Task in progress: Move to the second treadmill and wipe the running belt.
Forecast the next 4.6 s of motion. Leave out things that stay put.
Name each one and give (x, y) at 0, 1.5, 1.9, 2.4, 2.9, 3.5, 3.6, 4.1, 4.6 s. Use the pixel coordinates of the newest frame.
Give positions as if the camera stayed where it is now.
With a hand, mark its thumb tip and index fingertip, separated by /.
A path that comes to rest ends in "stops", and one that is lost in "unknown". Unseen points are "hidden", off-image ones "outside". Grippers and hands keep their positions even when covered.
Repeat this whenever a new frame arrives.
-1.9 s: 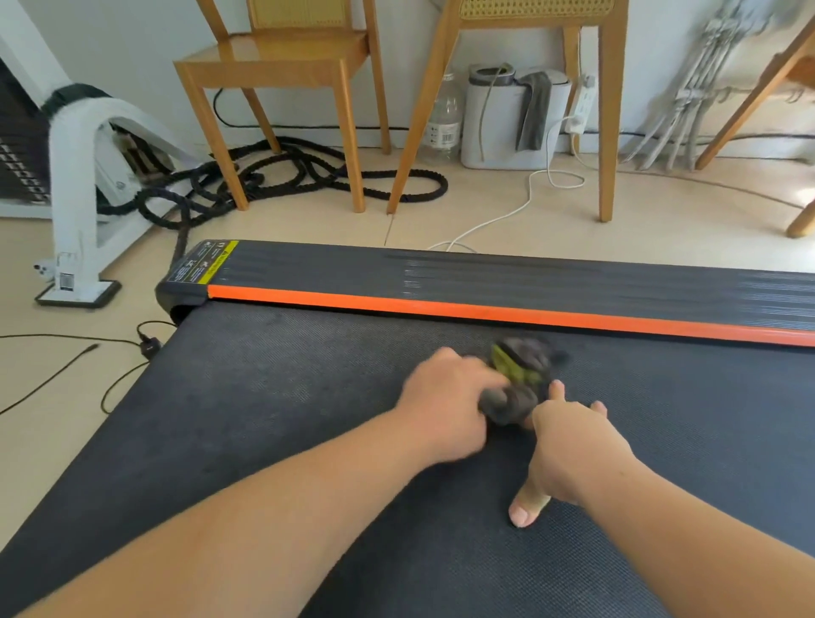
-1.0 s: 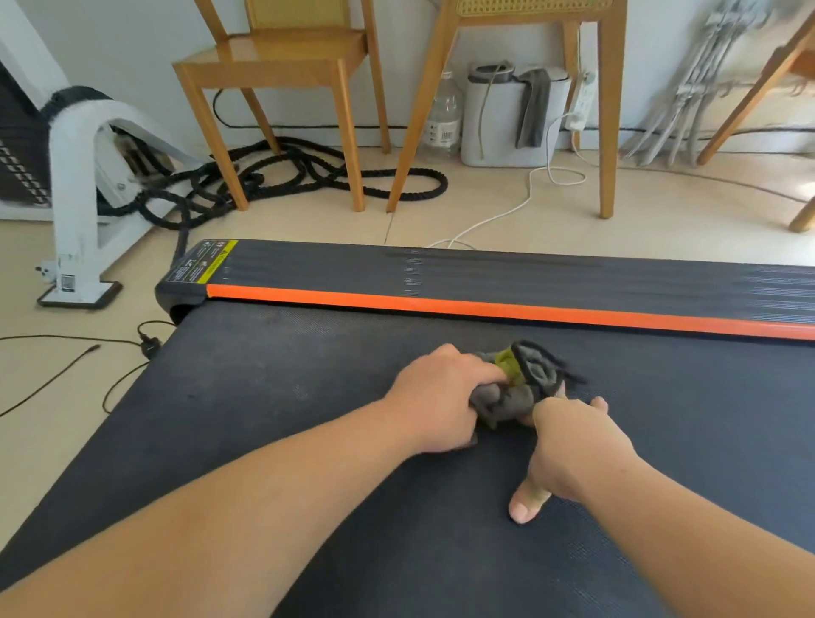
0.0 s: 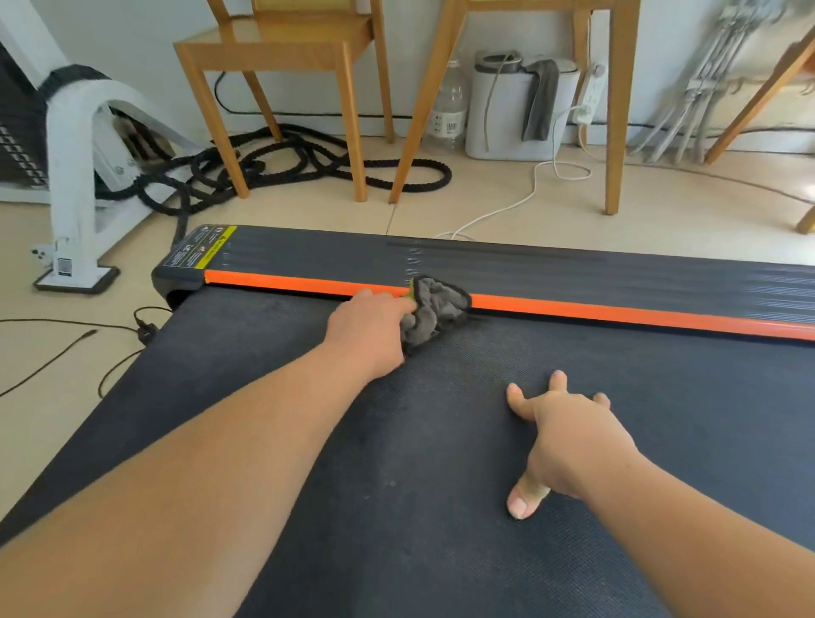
gray and green cleaning cloth: (428, 311) (423, 501) (439, 534) (505, 609) outside (459, 486) (476, 408) (515, 356) (607, 474)
left hand: (397, 345)/(410, 324) (374, 581)/(417, 522) outside/(444, 521) outside outside (443, 510)/(448, 483) (463, 422)/(463, 409) (497, 361)/(499, 361) (436, 470)/(403, 386)
right hand: (508, 511)/(504, 379) (512, 508)/(507, 379) (511, 510)/(506, 382) (542, 459)/(504, 378) (508, 507)/(518, 402) (583, 605)/(562, 466) (583, 601)/(562, 465) (588, 610)/(565, 473) (655, 500)/(665, 446)

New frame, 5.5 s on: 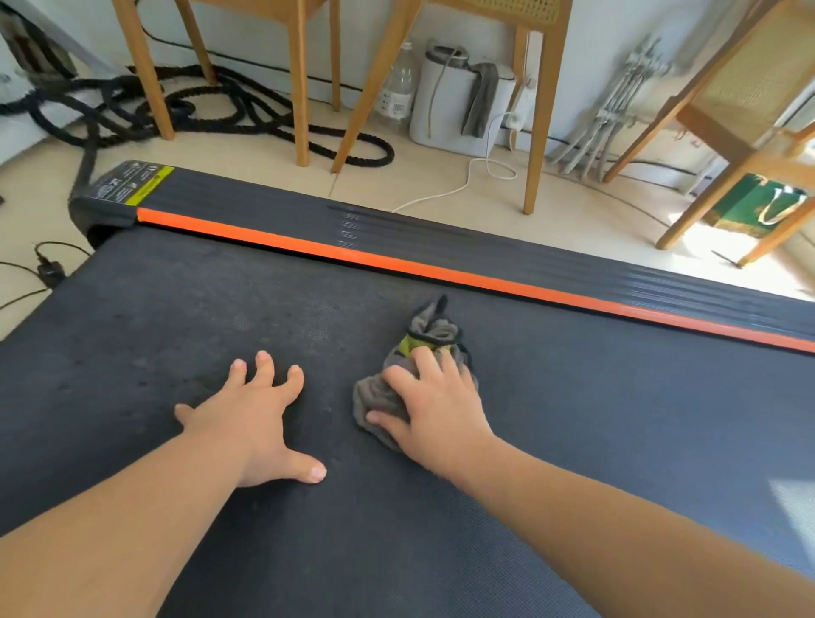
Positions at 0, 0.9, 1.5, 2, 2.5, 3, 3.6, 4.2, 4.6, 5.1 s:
gray and green cleaning cloth: (415, 370) (503, 330) (495, 351) (387, 429) (401, 412) outside outside (300, 549) (313, 433) (159, 600)
left hand: (325, 470)/(300, 361) (324, 474)/(300, 363) (324, 474)/(299, 363) (324, 473)/(300, 364) (323, 473)/(299, 363) (223, 591)/(215, 502) outside outside outside outside
right hand: (373, 410)/(392, 382) (481, 325)/(500, 314) (471, 343)/(491, 319) (380, 466)/(382, 420) (364, 438)/(390, 407) outside/(348, 596) outside (240, 571)/(292, 507) (270, 447)/(314, 417) outside/(163, 580)

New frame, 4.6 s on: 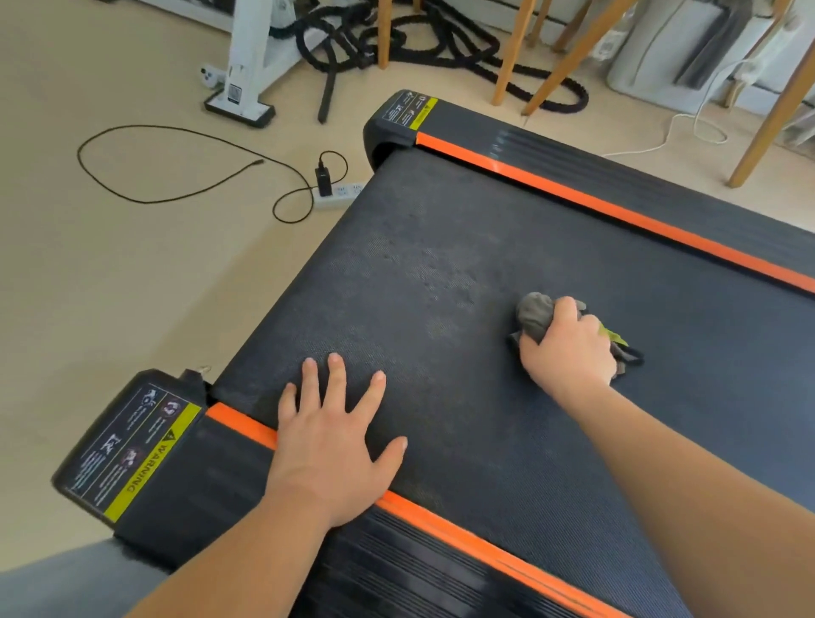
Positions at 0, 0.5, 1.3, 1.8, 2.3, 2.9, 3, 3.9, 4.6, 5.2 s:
gray and green cleaning cloth: (560, 331) (476, 398) (450, 341) (382, 369) (374, 383) (426, 305) (448, 291) (369, 375) (507, 321) (440, 298)
left hand: (406, 432)/(381, 361) (353, 430)/(340, 386) (333, 414)/(319, 357) (320, 418)/(316, 370) (318, 416)/(313, 367) (323, 413)/(304, 354) (322, 413)/(304, 354) (314, 416)/(305, 362) (408, 342)/(400, 309) (398, 308)/(376, 265)
right hand: (526, 333)/(559, 321) (457, 424)/(473, 389) (440, 356)/(460, 330) (363, 385)/(386, 346) (362, 412)/(373, 373) (409, 310)/(431, 286) (428, 284)/(464, 276) (355, 398)/(369, 361) (486, 313)/(516, 304) (426, 313)/(439, 281)

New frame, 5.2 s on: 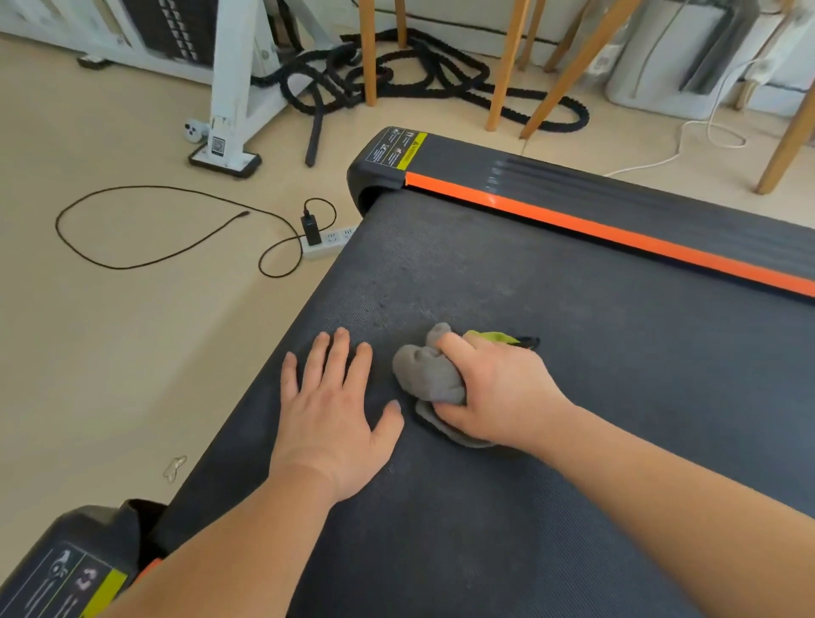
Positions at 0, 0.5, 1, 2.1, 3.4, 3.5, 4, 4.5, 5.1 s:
gray and green cleaning cloth: (446, 378) (422, 373) (429, 361) (502, 293) (426, 397) (470, 357) (446, 362) (452, 358) (361, 478)
left hand: (394, 396)/(364, 337) (393, 398)/(365, 341) (390, 394)/(365, 339) (390, 393)/(365, 336) (388, 399)/(366, 341) (388, 394)/(364, 340) (388, 395)/(365, 339) (387, 391)/(364, 338) (303, 558)/(391, 465)
right hand: (429, 400)/(443, 356) (400, 386)/(414, 342) (408, 358)/(425, 332) (483, 285)/(514, 277) (404, 435)/(424, 395) (454, 371)/(478, 335) (432, 379)/(448, 341) (425, 366)/(454, 341) (314, 523)/(321, 496)

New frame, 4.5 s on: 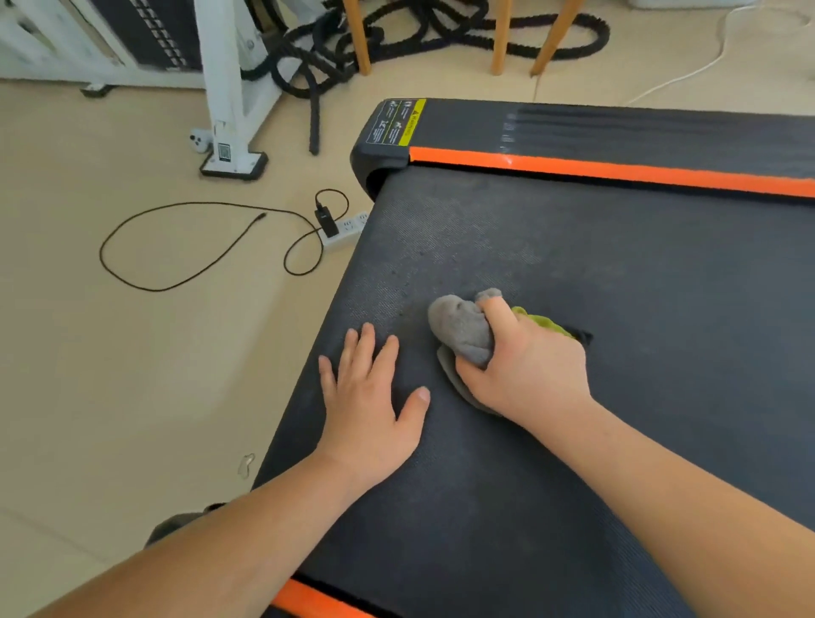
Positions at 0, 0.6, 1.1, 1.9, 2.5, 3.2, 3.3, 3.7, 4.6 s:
gray and green cleaning cloth: (481, 342) (405, 478) (391, 516) (344, 500) (359, 517) (417, 332) (430, 290) (425, 332) (451, 356)
left hand: (421, 383)/(391, 331) (363, 553)/(432, 464) (378, 552)/(383, 481) (349, 491)/(352, 453) (365, 558)/(366, 494) (421, 325)/(427, 297) (434, 284)/(434, 259) (425, 335)/(442, 312) (451, 352)/(454, 331)
right hand: (455, 354)/(482, 324) (367, 523)/(371, 496) (409, 562)/(407, 552) (410, 483)/(406, 475) (458, 465)/(450, 466) (502, 307)/(492, 309) (513, 301)/(499, 294) (497, 335)/(490, 320) (435, 419)/(493, 370)

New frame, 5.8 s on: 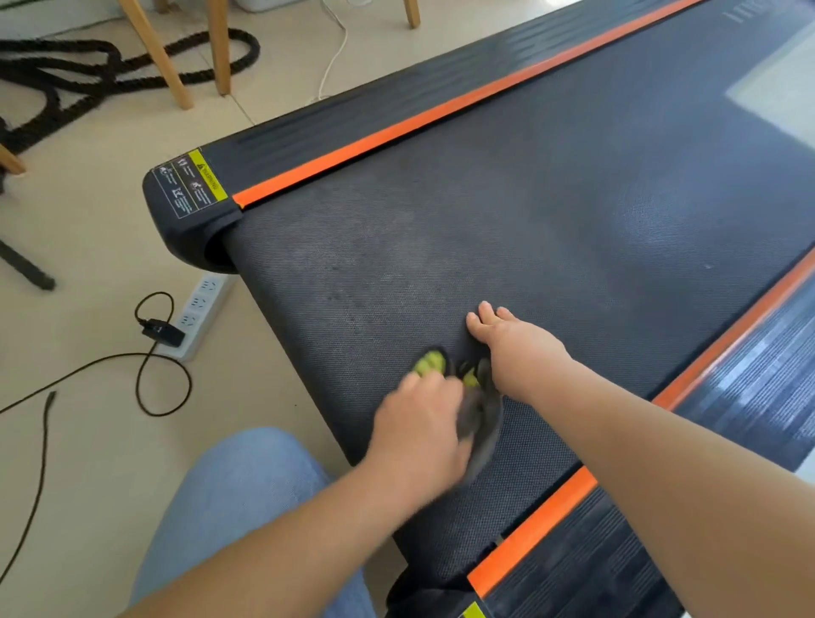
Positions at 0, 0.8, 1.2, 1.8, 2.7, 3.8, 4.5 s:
gray and green cleaning cloth: (461, 408) (440, 376) (429, 372) (418, 352) (389, 321) (280, 228) (278, 280)
left hand: (467, 412)/(450, 406) (434, 379)/(420, 374) (419, 375)/(399, 348) (405, 372)/(388, 358) (407, 370)/(403, 320) (290, 239)/(282, 212) (299, 294)/(270, 274)
right hand: (502, 382)/(471, 307) (502, 390)/(471, 310) (499, 389)/(470, 310) (492, 400)/(470, 310) (445, 279)/(413, 246) (401, 322)/(386, 238) (401, 322)/(385, 239)

